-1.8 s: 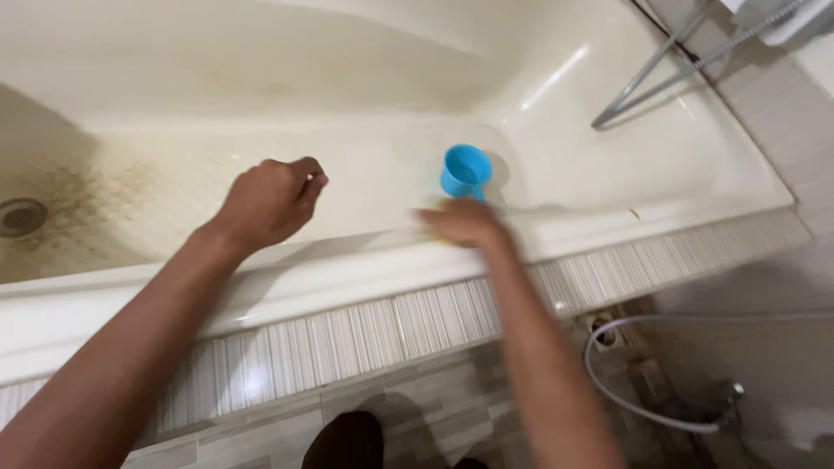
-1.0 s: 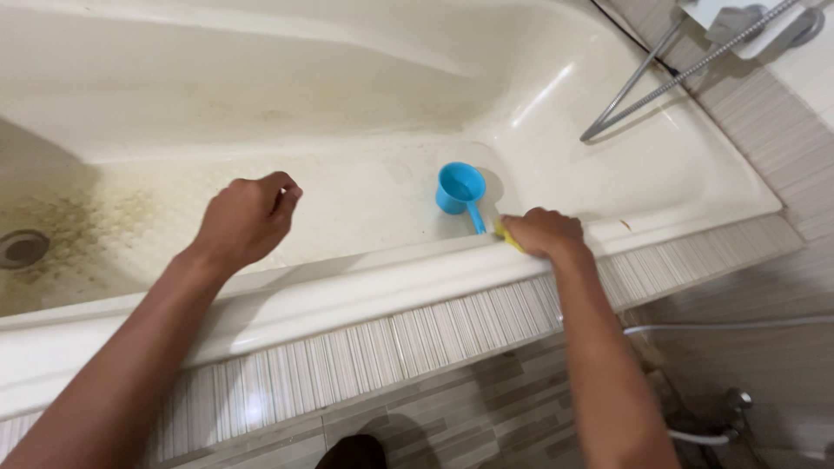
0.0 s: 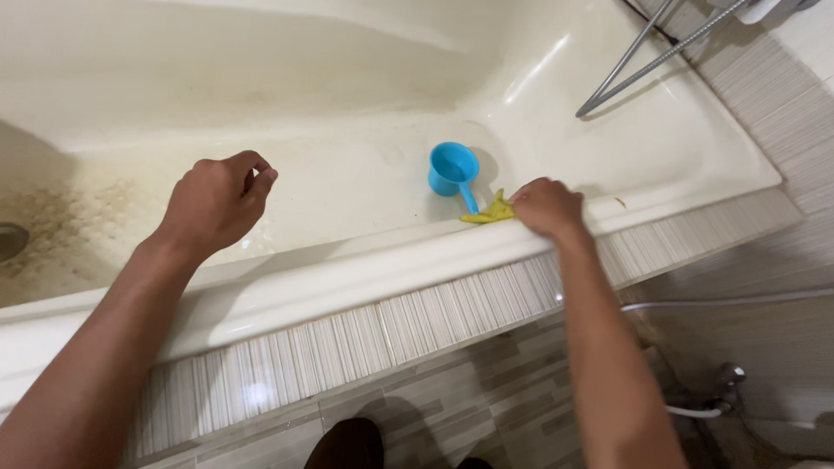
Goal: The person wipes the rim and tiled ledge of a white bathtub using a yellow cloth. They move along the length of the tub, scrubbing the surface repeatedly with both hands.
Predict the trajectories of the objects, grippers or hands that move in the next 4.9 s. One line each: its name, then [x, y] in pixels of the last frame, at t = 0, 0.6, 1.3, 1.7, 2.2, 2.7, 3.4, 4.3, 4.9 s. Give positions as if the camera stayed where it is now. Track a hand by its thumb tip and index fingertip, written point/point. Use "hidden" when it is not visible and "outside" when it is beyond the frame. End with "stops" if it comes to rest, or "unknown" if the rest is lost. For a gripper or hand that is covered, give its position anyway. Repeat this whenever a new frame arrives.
yellow cloth: [495, 211] [256, 252] [330, 239] [276, 246] [441, 206] [305, 243] [236, 273] [335, 224] [471, 219]
left hand: [269, 177]/[262, 185] [266, 179]/[256, 182] [274, 179]/[264, 184] [272, 176]/[256, 190] [287, 181]/[272, 193] [294, 182]/[278, 192] [305, 174]/[289, 167] [298, 174]/[284, 180] [292, 174]/[276, 185]
right hand: [515, 203]/[516, 208] [311, 273]/[307, 276] [350, 264]/[353, 257] [326, 251]/[331, 258] [406, 235]/[429, 255] [341, 262]/[342, 268] [243, 291]/[269, 314] [327, 249]/[349, 273] [504, 218]/[494, 219]

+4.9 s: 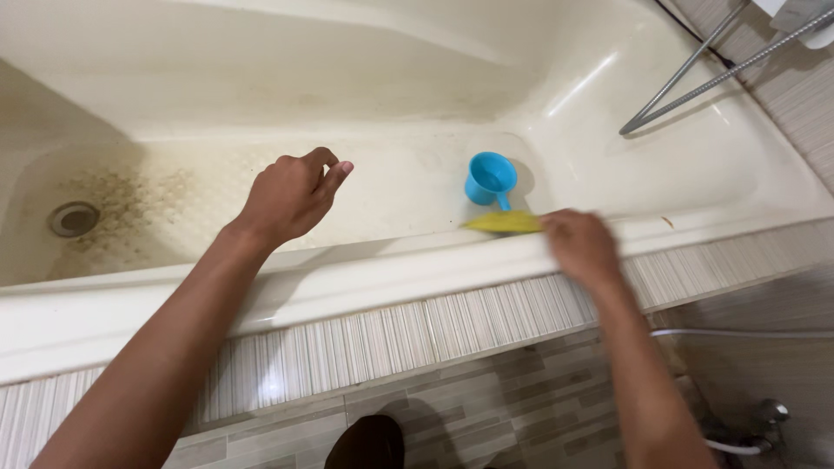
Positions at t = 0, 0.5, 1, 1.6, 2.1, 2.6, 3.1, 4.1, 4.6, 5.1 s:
yellow cloth: [511, 223] [300, 248] [583, 258] [551, 274] [486, 238] [555, 237] [444, 246] [412, 251] [530, 223] [409, 250]
left hand: [347, 167]/[330, 177] [350, 162]/[332, 171] [348, 181]/[331, 184] [348, 184]/[331, 183] [348, 190]/[332, 189] [348, 188]/[330, 188] [354, 192]/[336, 188] [356, 188]/[346, 188] [348, 185]/[333, 192] [358, 187]/[344, 190]
right hand: [545, 223]/[534, 224] [321, 284]/[325, 261] [610, 235]/[603, 212] [495, 255]/[521, 219] [387, 236]/[424, 259] [546, 225]/[537, 233] [348, 247]/[388, 258] [356, 272]/[370, 281] [534, 220]/[536, 231] [349, 263]/[350, 263]

